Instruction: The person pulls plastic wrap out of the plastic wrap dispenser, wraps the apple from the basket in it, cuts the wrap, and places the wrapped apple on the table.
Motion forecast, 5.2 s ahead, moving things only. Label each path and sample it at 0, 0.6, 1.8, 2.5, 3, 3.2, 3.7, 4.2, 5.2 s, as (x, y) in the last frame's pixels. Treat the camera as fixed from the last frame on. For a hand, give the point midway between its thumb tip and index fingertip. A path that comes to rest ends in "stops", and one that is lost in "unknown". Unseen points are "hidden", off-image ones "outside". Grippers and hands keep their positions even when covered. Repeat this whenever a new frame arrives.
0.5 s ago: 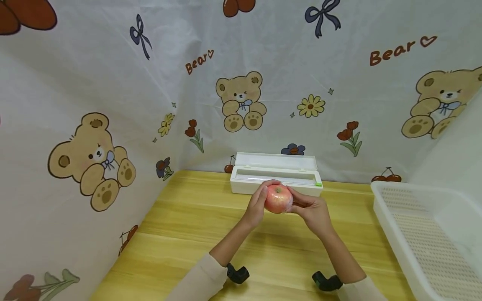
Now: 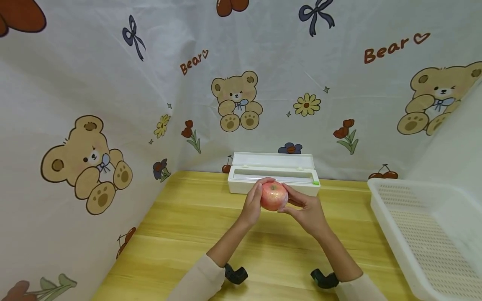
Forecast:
red apple in plastic wrap: (274, 196) (276, 198) (275, 197) (274, 201) (276, 202) (276, 204) (276, 208) (275, 213) (273, 219)
left hand: (272, 183) (273, 184) (274, 191) (274, 196) (275, 198) (275, 199) (275, 204) (275, 210) (274, 214)
right hand: (285, 198) (286, 200) (283, 197) (282, 199) (284, 202) (284, 203) (284, 208) (283, 213) (281, 218)

